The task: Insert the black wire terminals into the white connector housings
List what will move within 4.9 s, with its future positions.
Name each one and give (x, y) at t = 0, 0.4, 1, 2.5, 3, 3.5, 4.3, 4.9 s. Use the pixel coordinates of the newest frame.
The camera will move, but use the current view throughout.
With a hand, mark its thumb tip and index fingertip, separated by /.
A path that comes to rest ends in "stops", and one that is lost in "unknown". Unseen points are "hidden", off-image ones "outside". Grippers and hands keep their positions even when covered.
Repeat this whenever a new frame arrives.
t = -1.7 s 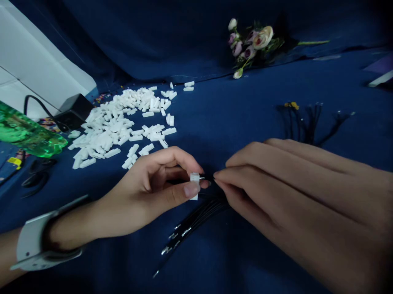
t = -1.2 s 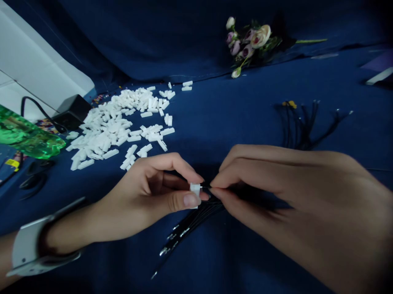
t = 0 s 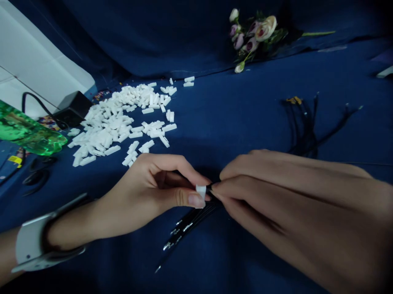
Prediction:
white connector housing: (201, 195) (193, 175) (190, 170) (192, 183) (194, 185) (195, 187) (202, 203) (203, 205)
black wire with metal terminal: (209, 189) (207, 166) (204, 161) hidden hidden hidden hidden hidden
black wire with metal terminal: hidden hidden hidden (209, 178) (210, 177) (210, 178) (212, 189) (212, 192)
left hand: (217, 178)/(213, 161) (204, 172)/(204, 164) (200, 165)/(198, 158) (203, 181)/(202, 168) (201, 184)/(203, 171) (200, 186)/(205, 171) (209, 207)/(213, 195) (209, 205)/(216, 195)
right hand: (235, 185)/(225, 208) (219, 234)/(199, 207) (221, 221)/(213, 227) (236, 184)/(221, 184) (234, 181)/(223, 180) (234, 181)/(222, 181) (228, 184)/(220, 196) (230, 191)/(216, 202)

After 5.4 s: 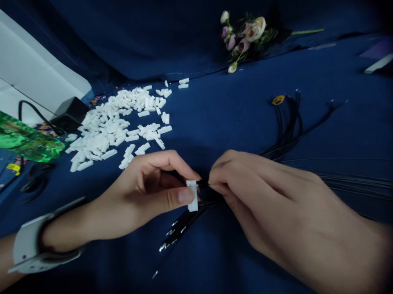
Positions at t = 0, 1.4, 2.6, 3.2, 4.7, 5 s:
white connector housing: (192, 195) (190, 187) (194, 206) (188, 184) (180, 169) (178, 168)
black wire with metal terminal: (205, 183) hidden (203, 194) hidden hidden hidden
left hand: (201, 192)/(200, 184) (196, 182)/(200, 172) (202, 203)/(205, 193) (196, 178)/(199, 168) (187, 168)/(189, 158) (186, 167)/(187, 157)

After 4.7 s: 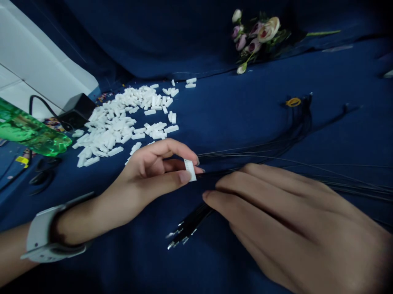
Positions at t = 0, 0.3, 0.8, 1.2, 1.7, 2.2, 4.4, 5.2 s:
white connector housing: (190, 170) (188, 169) (188, 170) (190, 172) (193, 177) (196, 181) (205, 191) (198, 179)
black wire with metal terminal: hidden hidden (209, 260) (211, 206) (213, 181) (211, 186) (212, 198) hidden
left hand: (197, 169)/(201, 159) (197, 168)/(198, 158) (195, 170)/(199, 159) (196, 172)/(200, 162) (198, 180)/(203, 170) (200, 182)/(207, 173) (208, 193)/(224, 185) (204, 180)/(213, 166)
right hand: (235, 205)/(207, 199) (238, 219)/(225, 217) (224, 242)/(234, 266) (226, 206)/(222, 214) (242, 183)/(225, 183) (238, 183)/(226, 190) (234, 187)/(241, 214) unknown

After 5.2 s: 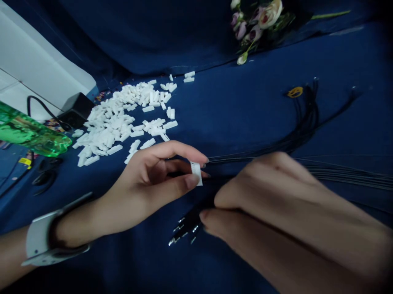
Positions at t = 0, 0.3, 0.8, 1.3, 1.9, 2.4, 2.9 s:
white connector housing: (196, 174) (194, 169) (194, 166) (193, 166) (191, 164) (193, 167) (194, 167)
black wire with metal terminal: hidden hidden hidden (200, 231) (210, 173) (211, 173) (210, 176)
left hand: (203, 175)/(211, 160) (201, 169)/(209, 154) (199, 170)/(205, 151) (200, 169)/(203, 152) (198, 165)/(199, 150) (199, 169)/(203, 152) (200, 170)/(205, 154)

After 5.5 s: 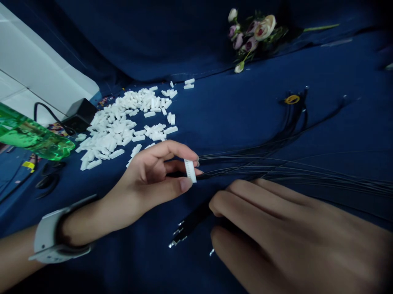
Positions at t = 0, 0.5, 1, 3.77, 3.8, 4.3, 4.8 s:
white connector housing: (190, 171) (191, 173) (193, 175) (198, 193) (198, 193) (199, 199) (198, 192)
black wire with metal terminal: hidden (210, 193) (210, 185) (208, 205) (208, 205) (207, 212) (208, 207)
left hand: (198, 177)/(203, 158) (197, 182)/(200, 163) (199, 185)/(200, 166) (207, 205)/(209, 185) (207, 206)/(209, 185) (210, 210)/(206, 193) (208, 208)/(211, 183)

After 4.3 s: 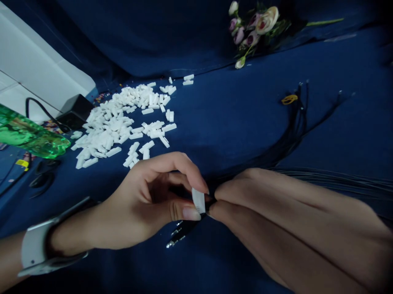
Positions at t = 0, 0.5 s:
left hand: (209, 212)/(206, 195) (208, 210)/(211, 184)
right hand: (228, 223)/(218, 234) (234, 211)/(221, 225)

